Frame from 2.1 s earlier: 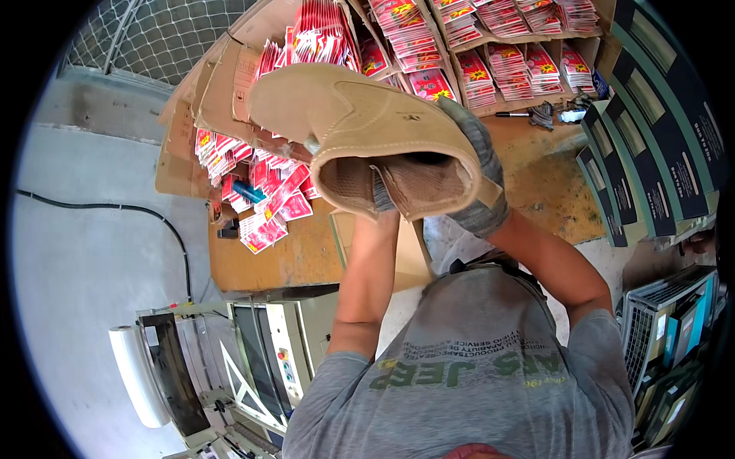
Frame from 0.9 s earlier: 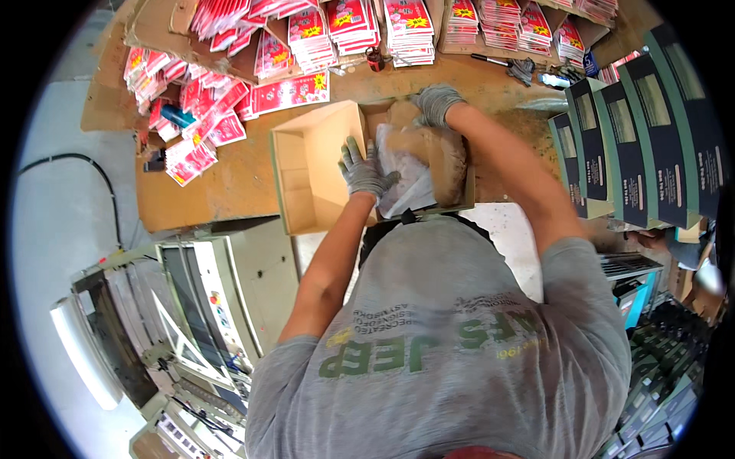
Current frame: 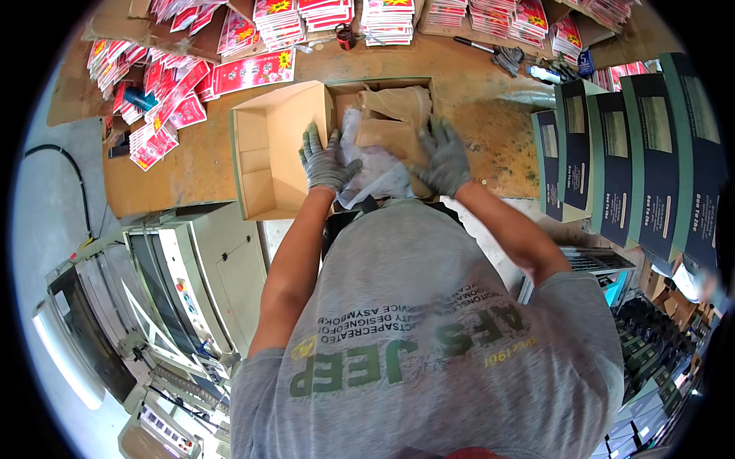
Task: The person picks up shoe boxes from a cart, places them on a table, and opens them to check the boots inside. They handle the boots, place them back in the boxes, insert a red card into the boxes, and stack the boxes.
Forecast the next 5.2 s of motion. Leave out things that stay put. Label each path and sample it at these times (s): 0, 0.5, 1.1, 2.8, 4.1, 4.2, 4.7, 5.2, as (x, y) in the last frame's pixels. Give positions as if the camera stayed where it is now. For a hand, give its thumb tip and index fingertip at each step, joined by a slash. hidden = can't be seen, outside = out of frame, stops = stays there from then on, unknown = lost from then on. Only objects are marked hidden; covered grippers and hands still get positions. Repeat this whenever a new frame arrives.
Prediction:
tan suede boot: (399, 129) (385, 117) (385, 107) stops
olive green shoe box: (335, 147) (335, 147) (335, 147) (335, 147) (335, 147) (335, 147) (335, 147) (324, 134)
red printed card: hidden hidden hidden hidden (319, 125) (323, 127) (358, 133) (366, 127)
left hand: (358, 165)/(335, 131) (356, 168)/(335, 135) (355, 155)/(343, 124) outside (295, 190)/(290, 180) (295, 191)/(293, 182) (351, 202)/(354, 195) (292, 197)/(294, 192)
right hand: (416, 159)/(422, 126) (383, 142)/(394, 106) (388, 149)/(405, 116) (388, 150)/(406, 128) (374, 140)/(388, 108) (372, 130)/(386, 95) (419, 132)/(434, 114) (399, 154)/(439, 131)

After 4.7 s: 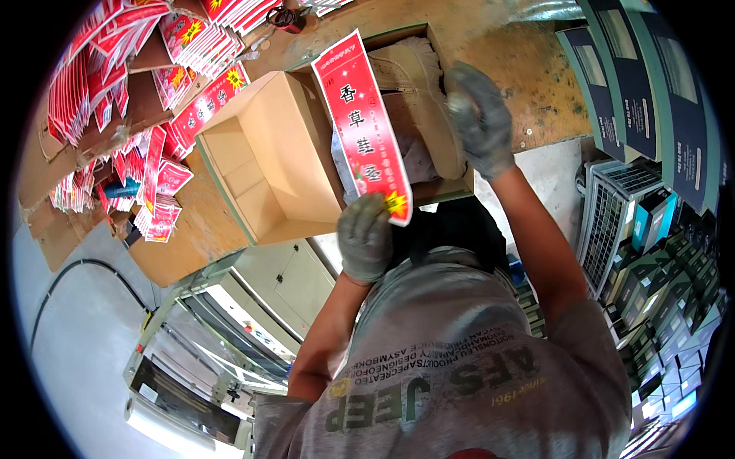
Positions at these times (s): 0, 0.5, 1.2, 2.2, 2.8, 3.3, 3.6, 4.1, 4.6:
olive green shoe box: (333, 143) (322, 141) (376, 109) (320, 130) (322, 135) (326, 133) (327, 134) (320, 136) (321, 140)
small red hand tool: (286, 20) (286, 20) (286, 20) (286, 20) (294, 15) (204, 118) (230, 125) (321, 28) (279, 38)
left hand: (385, 217)/(386, 211) (318, 224)/(318, 214) (369, 192)/(359, 185) (277, 157)/(273, 167) (287, 160)/(268, 165) (285, 153)/(270, 157) (286, 154)/(272, 157) (281, 159)/(267, 165) (277, 159)/(272, 171)
right hand: (439, 109)/(449, 74) (422, 134)/(460, 88) (436, 89)/(432, 74) (360, 68)/(358, 60) (312, 29)/(325, 14) (270, 102)/(281, 58) (278, 108)/(295, 81) (357, 43)/(360, 28) (348, 44)/(349, 18)

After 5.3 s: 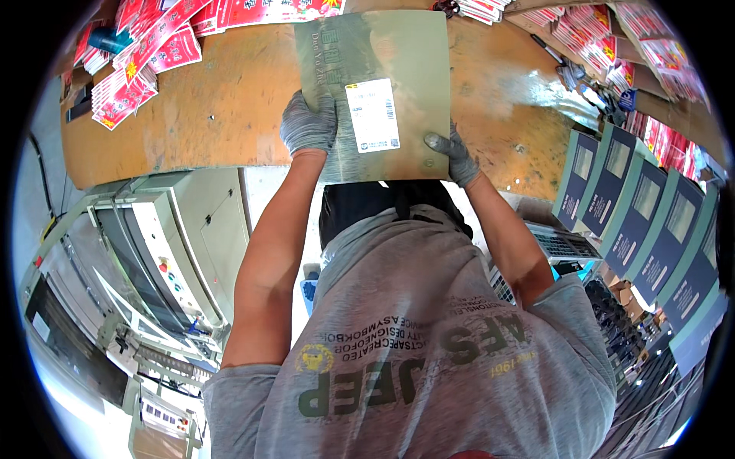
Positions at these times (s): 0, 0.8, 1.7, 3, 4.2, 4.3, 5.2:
olive green shoe box: (377, 98) (446, 103) (405, 425) (443, 378) stops
left hand: (330, 92)/(313, 97) (438, 148)/(461, 142) (439, 256)/(440, 238) (471, 402)/(470, 387) (460, 377)/(452, 368) (460, 372)/(452, 363) (378, 235)/(374, 223)
right hand: (433, 137)/(423, 106) (461, 284)/(504, 252) outside (376, 423)/(379, 417) (388, 379)/(390, 375) (384, 379)/(384, 374) (473, 330)/(470, 322)

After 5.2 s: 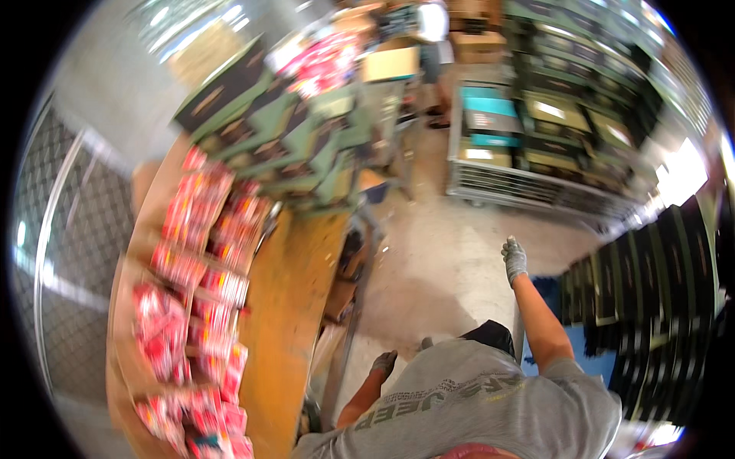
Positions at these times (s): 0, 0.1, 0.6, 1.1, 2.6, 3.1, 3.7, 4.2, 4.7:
olive green shoe box: (224, 92) (224, 92) (224, 92) (191, 128) (299, 290) (297, 302) (299, 301) (277, 310) (258, 310)
left hand: (397, 351)/(395, 352) (392, 360)/(387, 362) (351, 378)/(355, 385) (320, 361)/(323, 364) (304, 327)/(307, 328) (304, 336)/(305, 340) (303, 335)/(303, 340) (277, 344)/(244, 328) (251, 319)/(215, 309)
right hand: (512, 237)/(507, 242) (462, 233)/(461, 234) (270, 64)/(288, 42) (221, 109)/(188, 92) (318, 263)/(318, 269) (310, 280)/(311, 275) (310, 278)/(314, 276) (275, 267)/(283, 282) (280, 260)/(271, 284)

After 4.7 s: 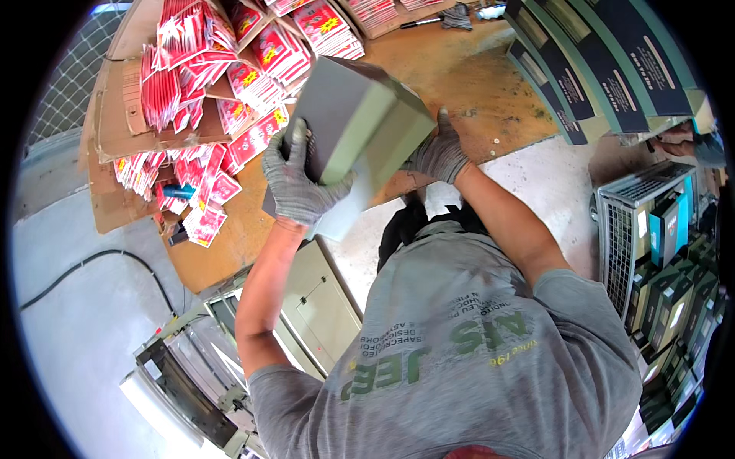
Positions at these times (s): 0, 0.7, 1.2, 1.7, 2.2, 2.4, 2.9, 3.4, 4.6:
olive green shoe box: (356, 135) (338, 161) (343, 163) stops
beige sneaker with hang tag: hidden (368, 136) (358, 152) (388, 119) (464, 97) (459, 97) stops
beige sneaker: hidden hidden hidden hidden hidden hidden hidden (383, 119) (353, 122)
white tissue paper: hidden (355, 153) (334, 159) (370, 147) (366, 142) (364, 149) (335, 177) (297, 186) (297, 186)
left hand: (347, 177)/(294, 125) (346, 184)/(307, 172) (332, 178)/(334, 179) (335, 180)/(336, 183) (324, 181)/(326, 181) (316, 186)/(317, 188) (242, 252)/(239, 252) (349, 168)/(342, 150) (373, 150)/(349, 122)
right hand: (448, 104)/(402, 112) (406, 130)/(407, 109) (353, 118)/(362, 129) (433, 150)/(425, 120) (483, 137)/(477, 118) (447, 150)/(441, 125) (421, 173)/(410, 154) (409, 163)/(409, 127) (469, 99)/(474, 78)

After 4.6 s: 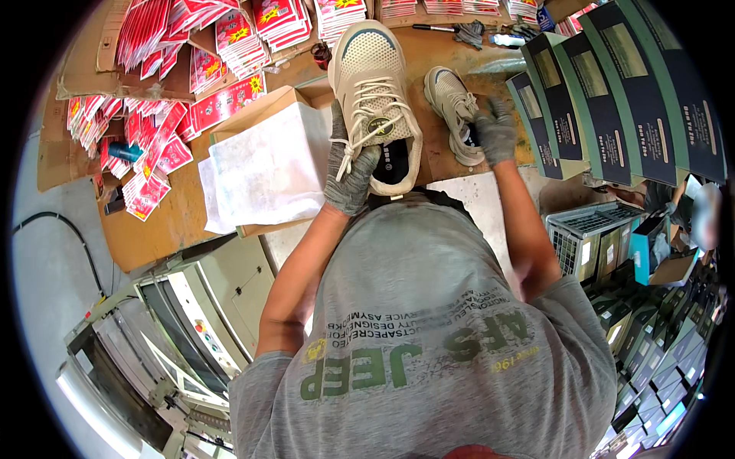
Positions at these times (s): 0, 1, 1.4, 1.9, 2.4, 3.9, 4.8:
beige sneaker with hang tag: (456, 115) (448, 124) (434, 135) (470, 121) (462, 104) (389, 125) (389, 125)
beige sneaker: (374, 109) (383, 135) (379, 135) (337, 141) (328, 133) (328, 133) hidden
white tissue paper: (266, 168) (266, 168) (266, 168) (266, 168) (261, 169) (340, 142) (340, 142)
red printed card: hidden hidden hidden hidden hidden outside (335, 80)
left hand: (379, 145)/(353, 107) (372, 171)/(363, 149) (377, 175)/(334, 137) (354, 166)/(313, 143) (281, 157)/(259, 165) (353, 151)/(309, 124) (351, 152)/(310, 126)
right hand: (471, 116)/(479, 97) (468, 174)/(477, 124) (454, 186)/(467, 133) (498, 180)/(499, 116) (491, 150)/(508, 107) outside (368, 145)/(362, 130)

